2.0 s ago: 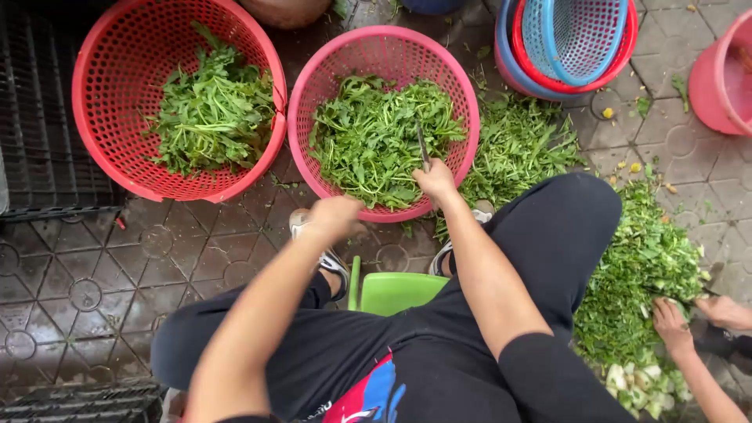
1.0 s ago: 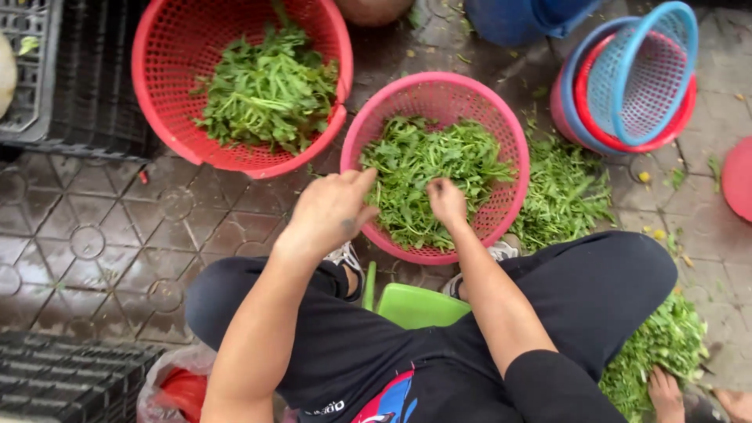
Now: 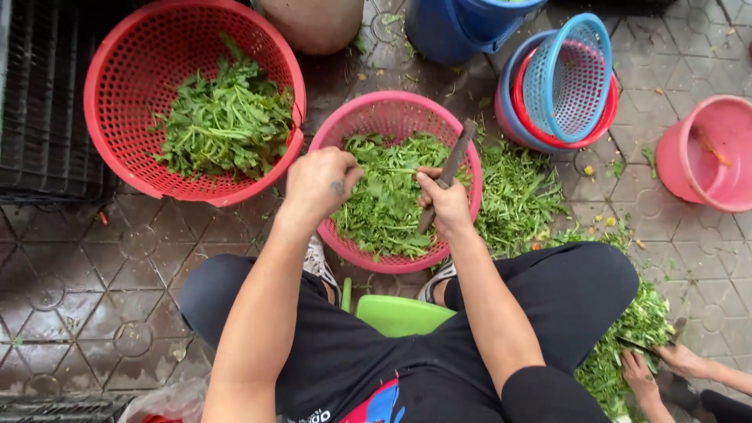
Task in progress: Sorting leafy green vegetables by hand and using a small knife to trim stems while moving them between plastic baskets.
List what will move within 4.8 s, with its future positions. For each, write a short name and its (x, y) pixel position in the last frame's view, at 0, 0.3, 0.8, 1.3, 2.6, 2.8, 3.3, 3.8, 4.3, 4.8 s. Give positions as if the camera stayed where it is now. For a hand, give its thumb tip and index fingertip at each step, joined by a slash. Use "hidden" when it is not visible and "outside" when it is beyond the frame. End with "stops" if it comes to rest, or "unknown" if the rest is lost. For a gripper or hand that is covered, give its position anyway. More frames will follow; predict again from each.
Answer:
small knife with wooden handle: (447, 176) (448, 189) (452, 210) (452, 215) (460, 212) (443, 231) (497, 219) (430, 224) (444, 207) (441, 220)
leafy green sprig: (394, 174) (413, 177) (426, 168) (445, 180) (426, 182) (421, 188) (330, 153) hidden hidden hidden
left hand: (361, 173)/(353, 174) (409, 184)/(399, 180) (405, 158)/(399, 157) (436, 192)/(434, 194) (410, 199)/(410, 198) (410, 197)/(406, 196) (324, 139)/(323, 131) (314, 144)/(303, 128) (368, 162)/(366, 147) (423, 192)/(419, 185)
right hand: (417, 176)/(419, 169) (427, 177)/(427, 171) (459, 185)/(442, 172) (484, 172)/(460, 182) (463, 173)/(444, 176) (449, 187)/(435, 181) (527, 181)/(510, 186) (413, 226)/(409, 225) (420, 184)/(425, 184) (452, 175)/(438, 181)

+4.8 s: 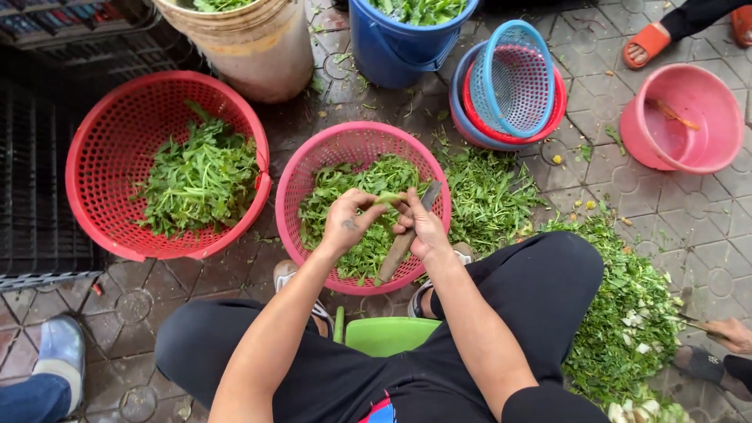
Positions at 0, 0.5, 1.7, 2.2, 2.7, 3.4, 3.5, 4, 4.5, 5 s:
small knife with wooden handle: (410, 231) (421, 229) (396, 250) (354, 218) (376, 212) (401, 236) (399, 243) (464, 218) (412, 228) (392, 202)
leafy green sprig: (389, 200) (402, 199) (145, 183) (145, 183) (145, 183) (145, 183) (145, 183) hidden hidden hidden
leafy green sprig: hidden hidden hidden hidden (346, 212) (379, 195) (379, 200) (249, 167) hidden hidden
left hand: (385, 208)/(381, 202) (407, 197)/(406, 205) (276, 208)/(263, 177) (299, 217)/(289, 184) (313, 203)/(307, 202) (366, 202)/(363, 199) (371, 206)/(367, 202) (232, 171)/(226, 167) (265, 219)/(253, 175) (297, 210)/(291, 174)
right hand: (411, 187)/(401, 194) (416, 188)/(415, 179) (390, 264)/(394, 251) (351, 228)/(355, 225) (359, 218)/(362, 212) (398, 199)/(384, 192) (389, 205)/(382, 196) (489, 183)/(473, 181) (409, 191)/(420, 194) (372, 200)/(382, 200)

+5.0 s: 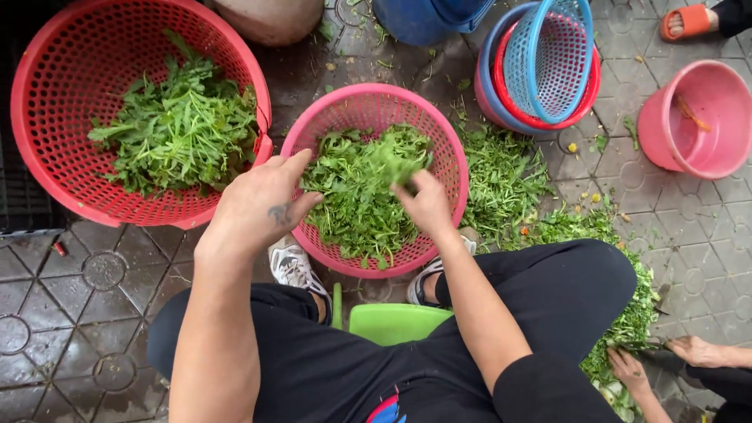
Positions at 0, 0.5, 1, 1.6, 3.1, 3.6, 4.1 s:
small knife with wooden handle: (411, 188) (404, 202) (390, 195) (435, 224) (414, 179) (437, 215) (438, 227)
leafy green sprig: hidden hidden (360, 219) (416, 187) hidden hidden hidden
left hand: (317, 199)/(310, 153) (295, 196)/(286, 193) (310, 183)/(302, 169) (399, 190)/(396, 189) (303, 170)/(290, 137) (393, 183)/(396, 177) (385, 184)/(382, 182)
right hand: (389, 184)/(399, 184) (397, 212)/(397, 205) (373, 202)/(375, 192) (437, 179)/(421, 178) (402, 187)/(407, 186) (424, 175)/(425, 174) (442, 179)/(419, 177)

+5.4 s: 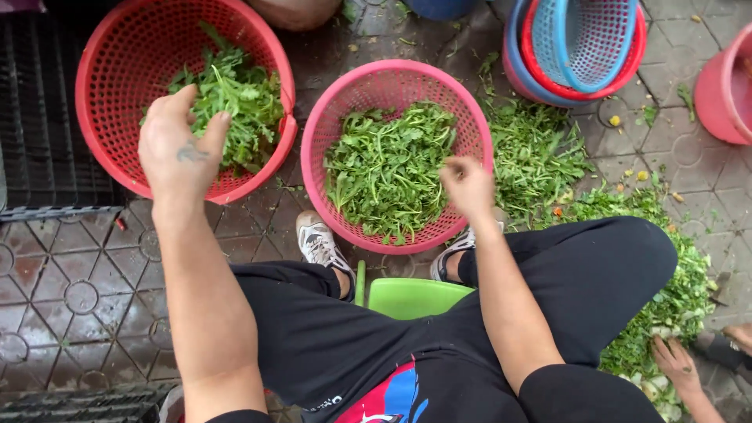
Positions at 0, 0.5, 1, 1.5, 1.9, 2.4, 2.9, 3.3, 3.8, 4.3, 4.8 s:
small knife with wooden handle: (457, 173) (349, 202) (447, 193) (450, 202) (479, 198) (487, 188) (395, 176) (433, 170) (461, 187) (469, 194) (465, 202)
leafy green sprig: hidden hidden (411, 161) (429, 171) (453, 161) (297, 112) hidden hidden hidden hidden hidden
leafy green sprig: hidden hidden hidden hidden hidden hidden hidden (404, 176) (423, 186) (442, 163) (448, 162)
left hand: (225, 118)/(192, 92) (188, 110)/(186, 120) (401, 174)/(396, 147) (434, 172)/(431, 172) (455, 184)/(447, 187) (305, 131)/(288, 115) (322, 148)/(314, 112) (392, 166)/(395, 143) (423, 210)/(422, 182) (444, 155)/(442, 149) (443, 170)/(441, 170)
right hand: (440, 171)/(445, 161) (337, 209)/(341, 204) (424, 170)/(421, 162) (457, 158)/(445, 140) (457, 167)/(474, 139) (519, 147)/(499, 156) (384, 183)/(387, 179) (415, 175)/(417, 167) (434, 164)/(437, 160) (452, 157)/(452, 156) (465, 156)/(453, 149)

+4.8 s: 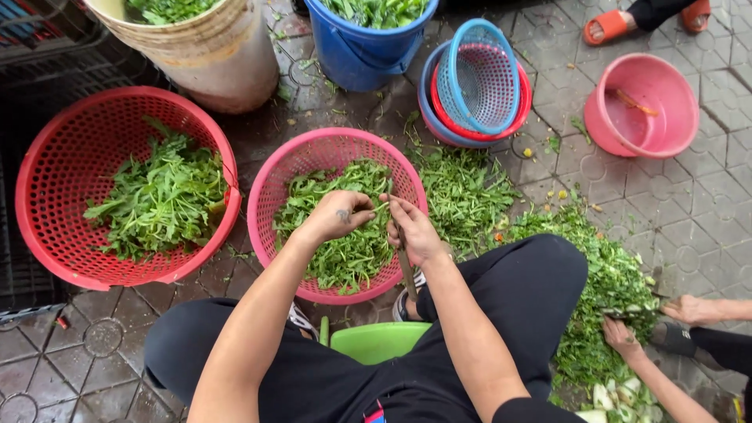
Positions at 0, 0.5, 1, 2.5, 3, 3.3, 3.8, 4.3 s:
small knife with wooden handle: (401, 241) (413, 234) (373, 249) (412, 229) (364, 220) (350, 222) (377, 242) (377, 257)
leafy green sprig: (378, 208) (189, 177) hidden hidden hidden hidden hidden hidden
left hand: (374, 215)/(374, 216) (182, 181)/(170, 166) (205, 193)/(190, 171) (362, 223)/(355, 234) (188, 215)/(159, 201) (236, 223)/(219, 196) (344, 226)/(339, 216) (343, 233)/(340, 235)
right hand: (391, 201)/(382, 196) (414, 190)/(408, 197) (342, 246)/(346, 244) (450, 176)/(437, 186) (350, 224)/(352, 221) (344, 233)/(348, 231) (360, 212)/(361, 210) (372, 203)/(368, 202)

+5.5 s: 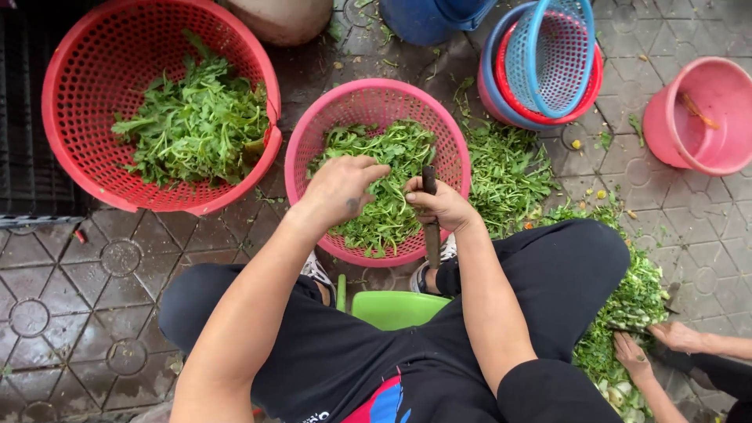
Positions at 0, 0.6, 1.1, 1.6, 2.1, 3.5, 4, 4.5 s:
small knife with wooden handle: (430, 214) (463, 213) (428, 221) (421, 191) (443, 199) (437, 226) (416, 196) (438, 213)
leafy green sprig: hidden hidden hidden hidden hidden hidden (385, 208) (411, 172)
left hand: (372, 199)/(386, 171) (391, 182)/(393, 184) (401, 186)/(392, 193) (221, 121)/(167, 73) (384, 174)/(387, 160) (246, 118)/(204, 80) (364, 194)/(369, 165) (413, 178)/(412, 179)
right hand: (403, 198)/(402, 191) (508, 163)/(470, 168) (422, 171)/(419, 158) (417, 196)/(419, 198) (415, 184)/(415, 182) (414, 222)/(400, 226) (402, 211)/(401, 203) (457, 167)/(426, 164)

